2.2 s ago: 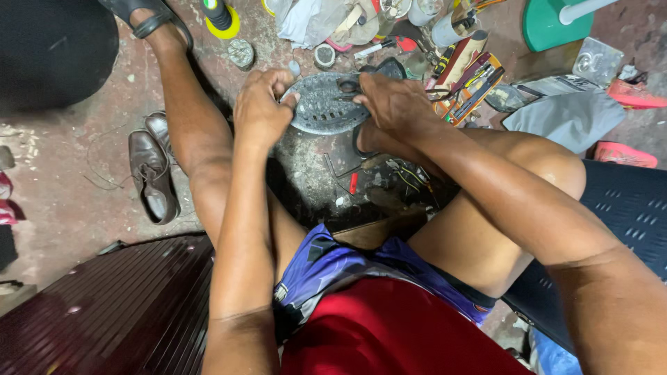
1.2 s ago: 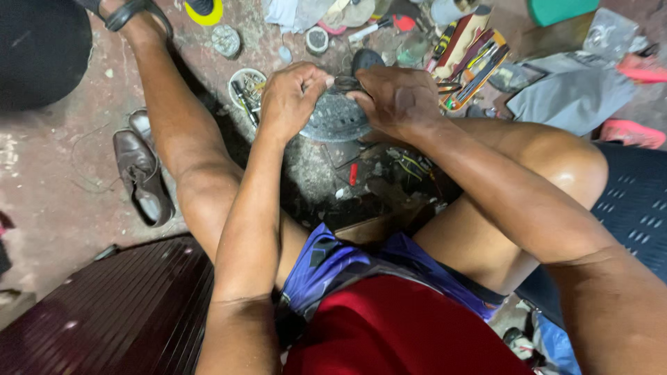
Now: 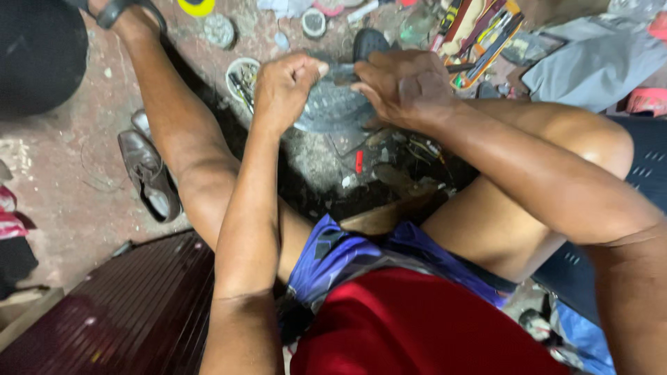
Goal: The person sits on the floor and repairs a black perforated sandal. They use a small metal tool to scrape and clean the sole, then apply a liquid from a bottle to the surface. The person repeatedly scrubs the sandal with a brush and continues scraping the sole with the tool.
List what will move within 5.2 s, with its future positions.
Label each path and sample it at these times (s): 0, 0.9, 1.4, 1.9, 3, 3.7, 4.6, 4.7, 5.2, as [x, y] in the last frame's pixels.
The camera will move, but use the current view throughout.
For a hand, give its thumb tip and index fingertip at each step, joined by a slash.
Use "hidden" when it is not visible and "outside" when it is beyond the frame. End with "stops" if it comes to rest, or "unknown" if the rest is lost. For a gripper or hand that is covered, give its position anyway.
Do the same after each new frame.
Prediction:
black perforated sandal piece: [338, 102] [332, 101] [342, 98] [345, 92] [372, 97] stops
small metal scraper: [345, 72] [341, 94] hidden hidden hidden hidden hidden hidden hidden
left hand: [320, 68]/[319, 70] [321, 71]/[319, 75] [319, 68]/[321, 68] [295, 61]/[291, 57] [404, 122]/[370, 84] [301, 13]/outside [286, 163]/[290, 146] [293, 199]/[296, 186] [396, 191]/[392, 175]
right hand: [360, 82]/[363, 66] [345, 96]/[347, 72] [390, 60]/[400, 55] [520, 71]/[546, 68] [543, 187]/[538, 178] [294, 331]/[287, 349] [344, 324]/[344, 319] [453, 306]/[448, 284] [433, 113]/[435, 98]

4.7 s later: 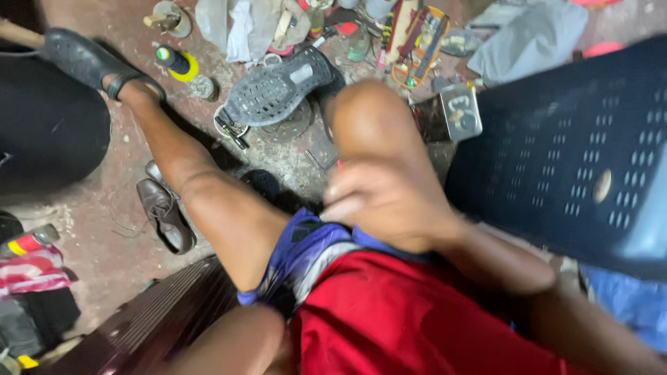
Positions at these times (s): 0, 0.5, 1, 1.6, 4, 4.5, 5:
left hand: [195, 170]/[201, 163] [323, 160]/[320, 149] [169, 5]/outside [334, 91]/[334, 90] [302, 171]/[297, 169] [296, 163]/[292, 162] [304, 138]/[299, 137]
right hand: [344, 220]/[342, 206] [360, 94]/[359, 80] [343, 95]/[344, 87] [341, 80]/[340, 79] unknown

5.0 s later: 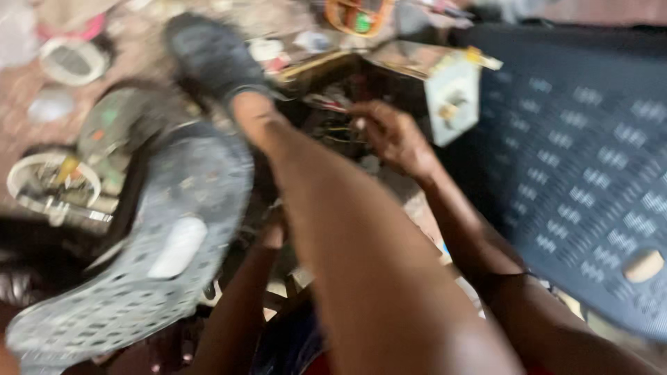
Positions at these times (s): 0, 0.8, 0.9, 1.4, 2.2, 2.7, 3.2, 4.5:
small white cloth wad: hidden hidden hidden [319, 121] [299, 77] [292, 73] [303, 80] hidden
clear glass bottle with green label: outside outside outside outside outside outside outside [291, 33]
left hand: [212, 115]/[203, 109] [258, 129]/[248, 126] [250, 142]/[241, 139] [300, 121]/[294, 99] [295, 89]/[288, 80] [288, 84]/[280, 71] [291, 89]/[284, 75] [305, 60]/[263, 2]
right hand: [360, 124]/[353, 115] [368, 145]/[374, 142] [374, 145]/[379, 144] [326, 123]/[321, 122] [303, 77]/[299, 83] [298, 76]/[286, 78] [307, 74]/[301, 77] [329, 33]/[319, 1]

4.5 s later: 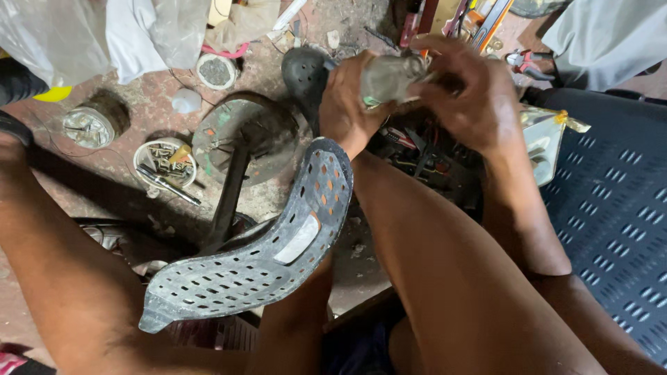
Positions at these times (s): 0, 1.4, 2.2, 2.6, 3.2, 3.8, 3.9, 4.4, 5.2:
black perforated sandal piece: [266, 255] [266, 255] [266, 255] [266, 255] [266, 255] [260, 258] [256, 255] [269, 284] outside
clear glass bottle with green label: [391, 80] [374, 95] [383, 61] [375, 43] [361, 14] [349, 12] [354, 9] [321, 33] hidden
left hand: [392, 102]/[369, 53] [397, 120]/[353, 108] [397, 91]/[355, 42] [367, 190]/[355, 175] [154, 354]/[108, 341] [178, 296]/[151, 294] [172, 302]/[151, 305] [223, 372]/[233, 315] outside
right hand: [427, 86]/[424, 61] [405, 41]/[400, 55] [404, 47]/[423, 19] [408, 7]/outside [389, 18]/outside [385, 7]/outside [399, 2]/outside [440, 47]/[444, 28] outside

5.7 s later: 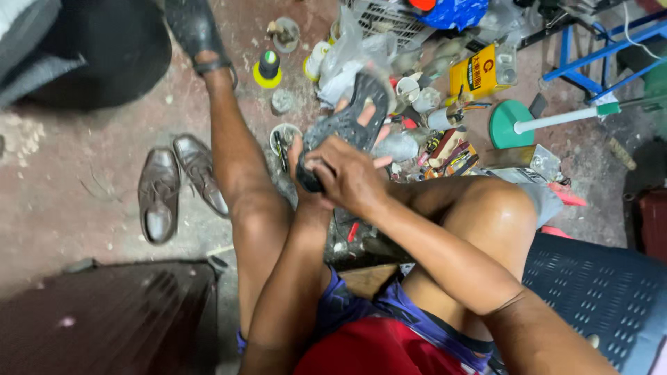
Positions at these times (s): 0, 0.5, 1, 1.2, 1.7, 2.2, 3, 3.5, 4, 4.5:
black perforated sandal piece: [344, 130] [334, 157] [326, 137] [329, 138] [334, 132] [321, 138] [325, 146] [335, 130] [325, 138] [332, 147]
small white cloth wad: [312, 164] [330, 119] [309, 167] [307, 166] [304, 164] [343, 144] [335, 128] [349, 123] [363, 118] [347, 115]
left hand: [294, 135]/[345, 105] [305, 134]/[345, 114] [279, 128]/[334, 94] [276, 125]/[329, 91] [287, 125]/[329, 89] [277, 130]/[317, 83] [303, 122]/[337, 96] [302, 122]/[335, 88] [283, 129]/[321, 82] [306, 124]/[339, 94]
right hand: [326, 149]/[322, 149] [336, 126]/[336, 118] [317, 167]/[317, 160] [316, 177]/[312, 170] [306, 180]/[313, 176] [347, 155]/[350, 148] [334, 130]/[336, 126] [316, 166]/[314, 161] [360, 133]/[361, 130] [347, 119]/[347, 117]

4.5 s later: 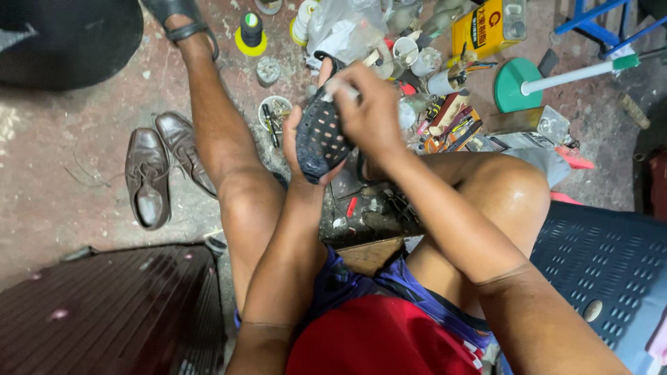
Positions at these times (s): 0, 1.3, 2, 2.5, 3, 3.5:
black perforated sandal piece: [323, 125] [335, 114] [302, 114] [330, 117] [354, 116] [356, 122]
small white cloth wad: [336, 90] [304, 139] [322, 126] [328, 114] hidden hidden
left hand: [292, 101]/[327, 66] [287, 96]/[330, 60] [260, 112]/[287, 48] [295, 114]/[327, 59] [338, 111]/[349, 55] [352, 106]/[344, 78]
right hand: [336, 94]/[336, 92] [311, 137]/[310, 132] [326, 135]/[328, 135] [334, 114]/[336, 109] [476, 98]/[483, 88] [430, 206]/[430, 206]

